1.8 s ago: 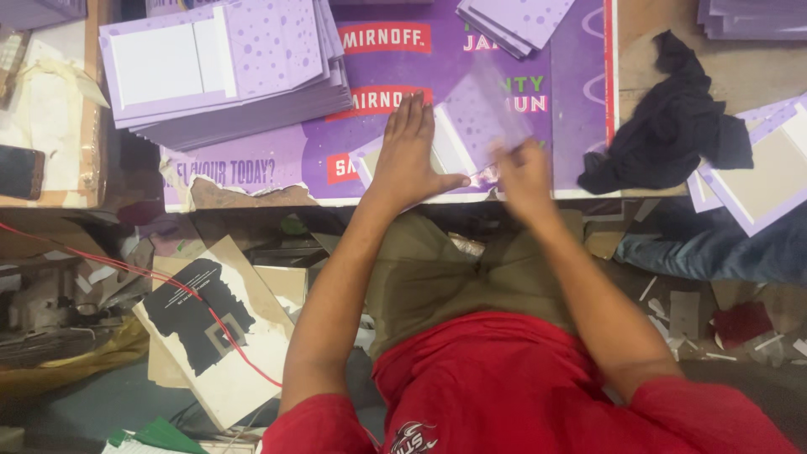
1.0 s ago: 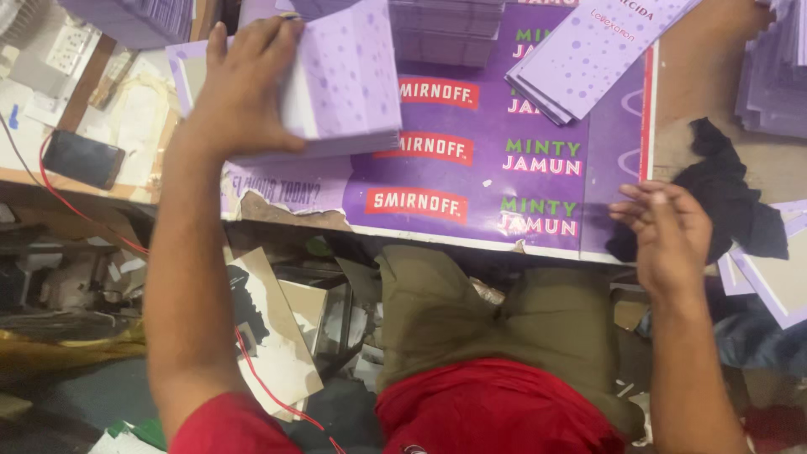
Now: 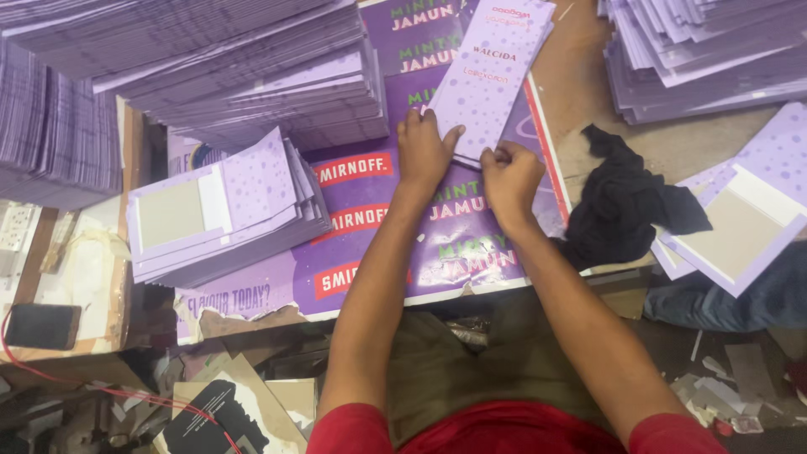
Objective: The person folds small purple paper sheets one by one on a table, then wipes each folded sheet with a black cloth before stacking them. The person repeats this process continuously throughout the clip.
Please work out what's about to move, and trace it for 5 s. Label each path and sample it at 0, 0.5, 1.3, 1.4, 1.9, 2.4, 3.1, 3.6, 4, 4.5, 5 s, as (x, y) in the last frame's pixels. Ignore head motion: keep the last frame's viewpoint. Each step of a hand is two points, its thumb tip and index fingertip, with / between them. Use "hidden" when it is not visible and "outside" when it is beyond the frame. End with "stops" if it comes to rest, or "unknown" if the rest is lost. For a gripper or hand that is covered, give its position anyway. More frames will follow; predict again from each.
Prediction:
purple dotted sheet with grey panel: (492, 73) (484, 71) (424, 286) (432, 287) (434, 291) (411, 291) (399, 250) (395, 259) (389, 262) (362, 276) (378, 253)
left hand: (460, 129)/(430, 119) (468, 129)/(440, 125) (422, 257)/(399, 216) (420, 248)/(403, 220) (410, 253)/(417, 233) (416, 252)/(411, 225) (455, 268)/(424, 225) (449, 279)/(422, 226) (455, 281)/(404, 236) (429, 296)/(417, 256) (410, 253)/(380, 207)
right hand: (484, 150)/(496, 146) (478, 134)/(491, 129) (492, 376)/(451, 271) (442, 331)/(455, 256) (430, 337)/(459, 263) (412, 348)/(437, 283) (461, 237)/(487, 201) (472, 240)/(472, 222) (469, 227)/(463, 221) (414, 296)/(405, 260) (475, 228)/(459, 217)

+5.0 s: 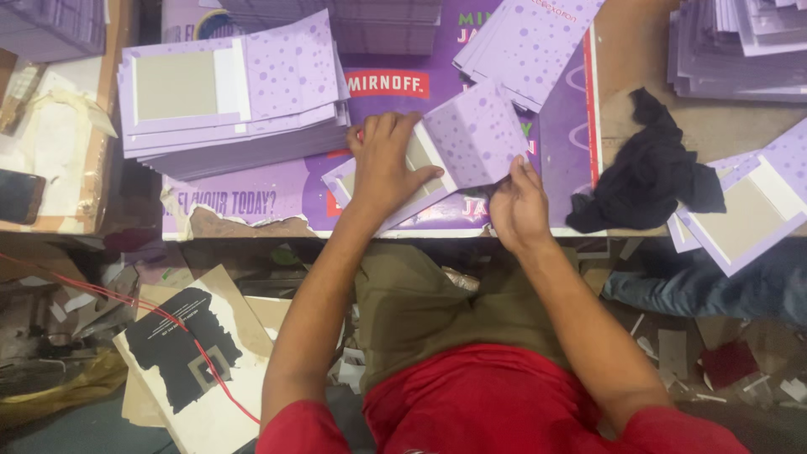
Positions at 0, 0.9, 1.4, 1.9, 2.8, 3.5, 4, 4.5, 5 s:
black cloth: (647, 173) (647, 173) (653, 153) (450, 198) (529, 153) (575, 173) (507, 196) (565, 146) (549, 157)
purple dotted sheet with grey panel: (431, 158) (471, 190) (422, 181) (442, 175) (429, 184) (446, 184) (433, 179) (343, 144) (246, 81)
left hand: (438, 174)/(418, 116) (462, 212)/(452, 186) (407, 226)/(366, 166) (395, 243)/(354, 172) (388, 254)/(344, 163) (392, 226)/(369, 182) (395, 244)/(396, 236) (273, 209)/(275, 231) (279, 166)/(280, 144)
right hand: (514, 160)/(497, 145) (521, 175)/(514, 169) (651, 161)/(674, 134) (374, 206)/(375, 178) (497, 154)/(502, 136) (536, 178)/(549, 158) (435, 203)/(432, 179) (535, 143)/(550, 123) (514, 151)/(525, 124)

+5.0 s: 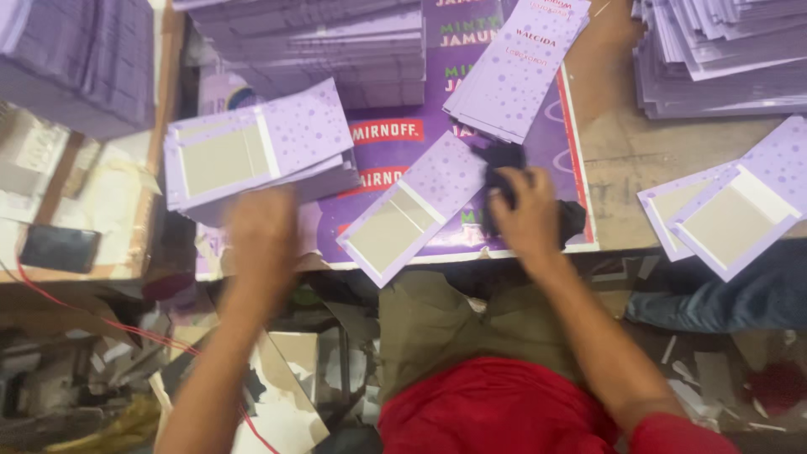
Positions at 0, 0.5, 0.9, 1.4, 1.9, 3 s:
black cloth: (523, 195) (507, 178) (518, 187) (522, 190) (470, 256) (616, 195)
purple dotted sheet with grey panel: (414, 208) (419, 216) (422, 220) (420, 223) (460, 197) (421, 234)
left hand: (288, 218)/(288, 199) (397, 267)/(354, 215) (397, 267)/(343, 229) (364, 230)/(367, 224) (398, 280)/(398, 276) (356, 280)/(355, 288)
right hand: (493, 192)/(500, 168) (474, 162)/(475, 151) (506, 206)/(519, 192) (508, 198)/(518, 180) (410, 276)/(412, 254) (603, 198)/(626, 175)

